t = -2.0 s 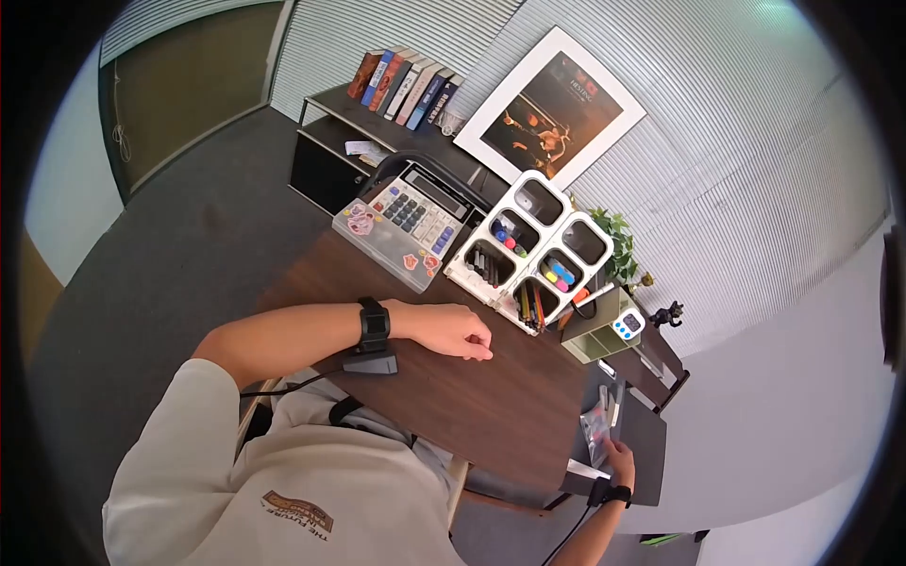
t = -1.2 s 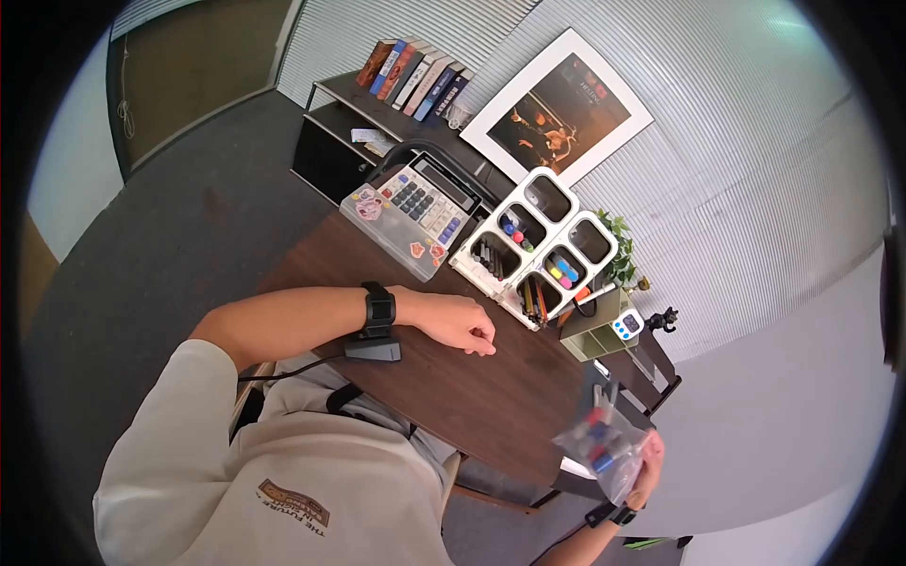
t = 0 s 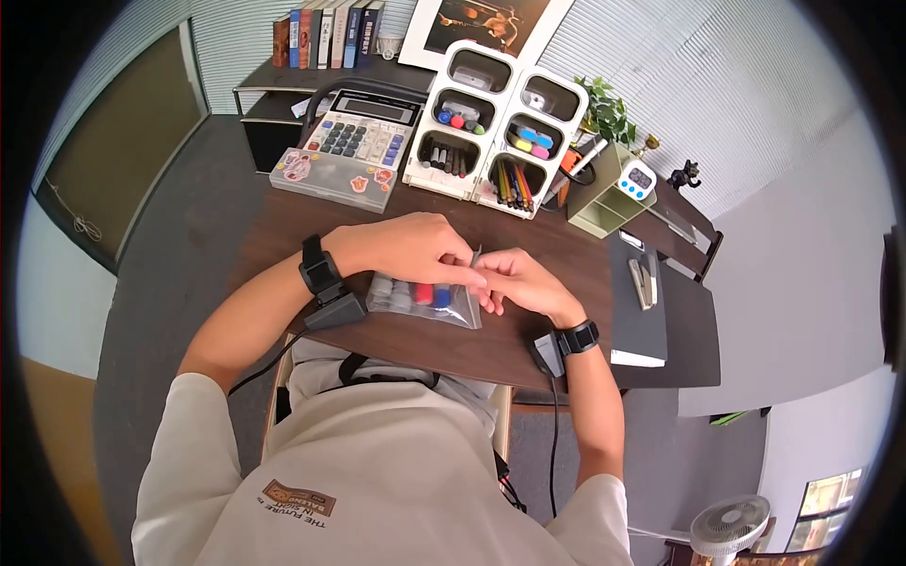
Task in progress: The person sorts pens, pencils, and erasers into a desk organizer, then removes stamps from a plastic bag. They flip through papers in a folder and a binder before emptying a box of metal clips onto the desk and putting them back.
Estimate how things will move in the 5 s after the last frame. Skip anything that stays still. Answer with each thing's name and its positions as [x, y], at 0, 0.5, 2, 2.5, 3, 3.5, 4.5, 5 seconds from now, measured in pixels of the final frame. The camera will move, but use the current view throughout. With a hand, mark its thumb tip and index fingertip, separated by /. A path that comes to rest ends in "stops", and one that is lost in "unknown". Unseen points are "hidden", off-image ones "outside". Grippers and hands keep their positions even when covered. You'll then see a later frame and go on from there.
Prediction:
clear plastic zip bag: [426, 294] [423, 291] [431, 293] [439, 264] [443, 275] [439, 275] [437, 278] [432, 278]
blue and gray stamp: [443, 294] [441, 295] [442, 293] [443, 268] [460, 273] [460, 273] [453, 282] [452, 281]
red and gray stamp: [423, 291] [422, 291] [423, 290] [425, 267] [442, 271] [442, 271] [433, 274] [431, 276]
blue and gray stamp: [402, 293] [398, 292] [404, 291] [407, 272] [424, 274] [424, 274] [413, 277] [411, 276]
red and gray stamp: [381, 289] [379, 287] [385, 288] [389, 272] [405, 269] [405, 269] [393, 272] [392, 272]
left hand: [474, 287]/[439, 278] [476, 272]/[438, 281] [450, 274]/[432, 266] [433, 248]/[413, 244] [452, 237]/[415, 240] [444, 250]/[442, 240] [446, 254]/[445, 246] [446, 257]/[445, 248]
right hand: [470, 276]/[473, 296] [465, 281]/[450, 288] [464, 277]/[462, 286] [491, 273]/[496, 280] [490, 271]/[520, 285] [476, 286]/[470, 258] [474, 278]/[475, 263] [463, 296]/[458, 259]

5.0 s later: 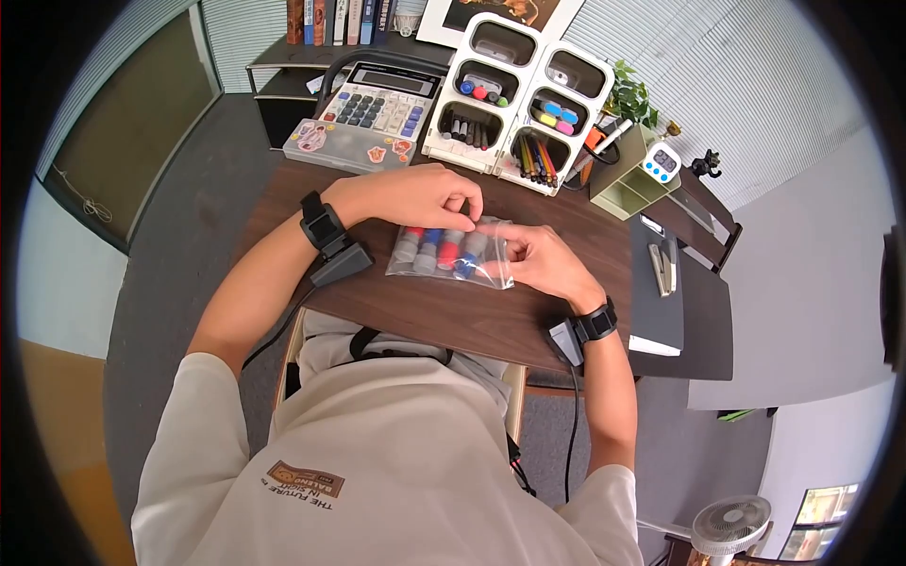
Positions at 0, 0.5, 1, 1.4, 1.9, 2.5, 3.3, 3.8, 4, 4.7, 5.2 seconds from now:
blue and gray stamp: [471, 256] [503, 249] [578, 202] [599, 196] [582, 204] [570, 205] stops
right hand: [482, 271]/[477, 233] [510, 246]/[508, 228] [576, 189]/[563, 178] [585, 194]/[589, 184] [569, 199]/[577, 199] [555, 215]/[571, 221] [507, 255]/[520, 260] [506, 255]/[500, 251] [500, 254]/[484, 254] [473, 259]/[464, 230] [472, 274]/[462, 241]

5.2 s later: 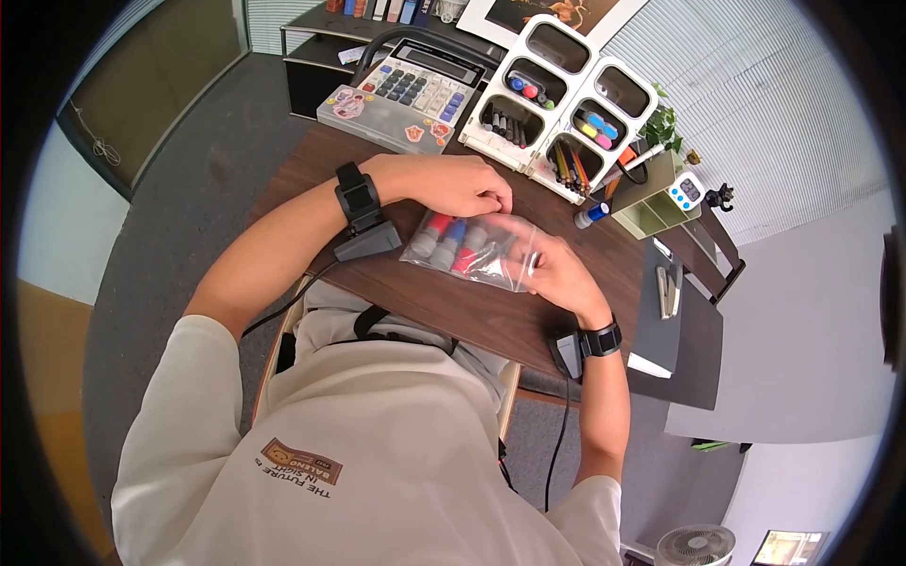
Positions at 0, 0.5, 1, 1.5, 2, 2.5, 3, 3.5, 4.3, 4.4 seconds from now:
red and gray stamp: [470, 250] [477, 260] [469, 254] [467, 252] [467, 257] [481, 271] [464, 271] [511, 252] [654, 217] [646, 211]
blue and gray stamp: [450, 243] [450, 243] [450, 243] [450, 243] [450, 243] [458, 246] [458, 244] [469, 249] [457, 246] [457, 246]
right hand: [496, 269]/[489, 235] [497, 274]/[507, 259] [502, 272]/[483, 221] [503, 269]/[483, 221] [489, 271]/[482, 238] [516, 261]/[510, 248] [492, 287]/[487, 258] [535, 254]/[530, 241] [666, 207]/[649, 179] [653, 205]/[647, 181]

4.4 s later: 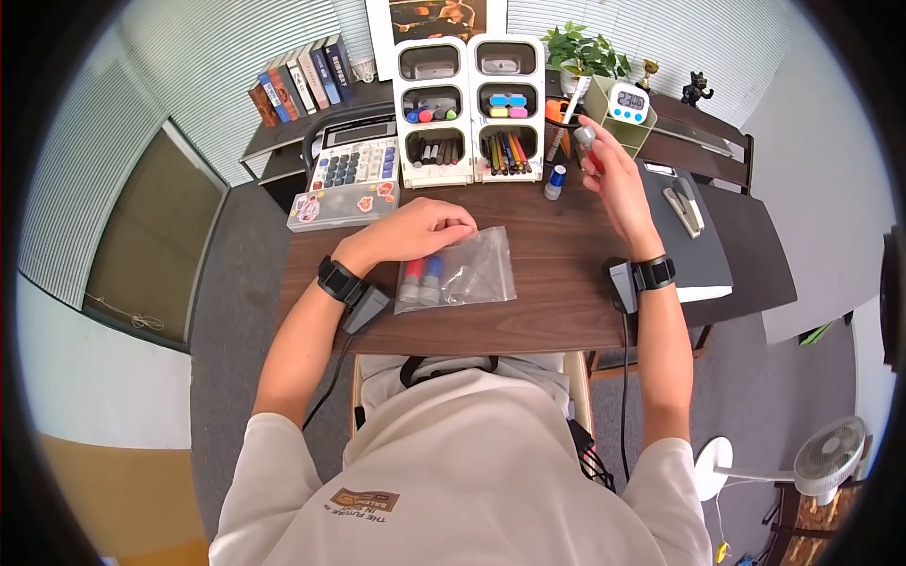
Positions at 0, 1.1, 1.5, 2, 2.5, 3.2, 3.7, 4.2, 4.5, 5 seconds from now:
red and gray stamp: [590, 149] [572, 183] stops
left hand: [467, 231]/[471, 232] [466, 231]/[470, 232] [464, 231]/[470, 234] [434, 194]/[442, 190] unknown
right hand: [594, 140]/[580, 120] [573, 186]/[575, 147] [524, 230]/[521, 229] [552, 186]/[548, 192] unknown

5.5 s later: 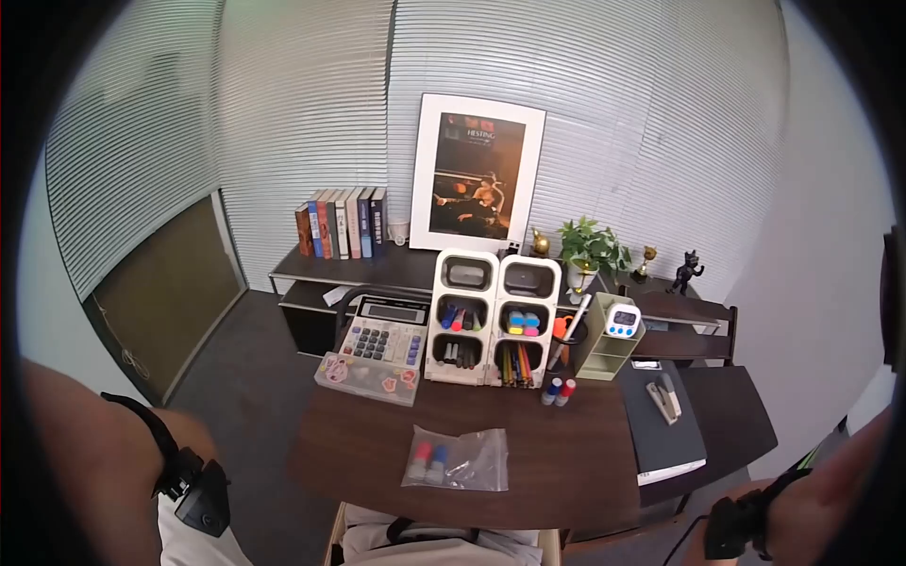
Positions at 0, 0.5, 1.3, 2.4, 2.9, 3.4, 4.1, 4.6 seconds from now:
clear plastic zip bag: [456, 460] [456, 460] [470, 451] [477, 454] [473, 450] [481, 444] [501, 434] [476, 427]
blue and gray stamp: [437, 463] [437, 463] [476, 450] [577, 393] stops
red and gray stamp: [420, 460] [420, 460] [439, 450] [436, 449] [437, 445] [445, 440] [463, 431] [476, 430]
right hand: [748, 449]/[757, 442] [514, 475]/[513, 469] [471, 462]/[465, 443] [574, 402]/[581, 385] [504, 447]/[498, 445] [500, 471]/[490, 419] [510, 462]/[498, 398] [500, 448]/[484, 424]

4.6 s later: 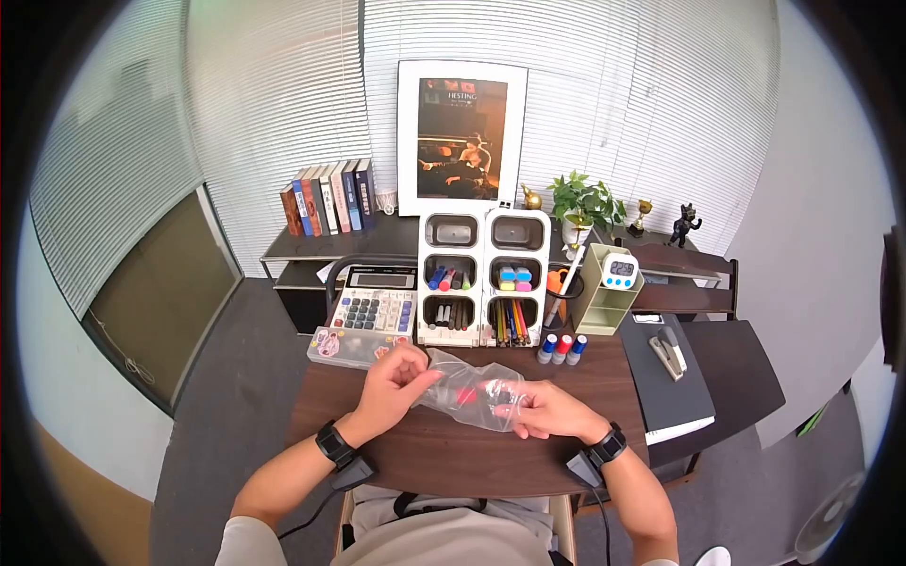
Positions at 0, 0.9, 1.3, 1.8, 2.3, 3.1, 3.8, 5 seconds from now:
clear plastic zip bag: [470, 391] [470, 411] [468, 388] [463, 403] [460, 413] stops
red and gray stamp: [473, 393] [484, 423] [516, 379] [519, 383] [510, 389] [493, 372] [492, 379] [487, 397]
left hand: [437, 378]/[427, 374] [450, 398]/[439, 385] [428, 373]/[435, 355] [429, 393]/[442, 384] [454, 434]/[455, 404] [485, 402]/[479, 384] [471, 394]/[474, 370] [479, 416]/[465, 393]
right hand: [498, 412]/[480, 387] [481, 433]/[476, 418] [516, 387]/[508, 382] [520, 378]/[520, 369] [509, 391]/[507, 386] [501, 367]/[487, 366] [496, 387]/[493, 370] [486, 406]/[485, 391]

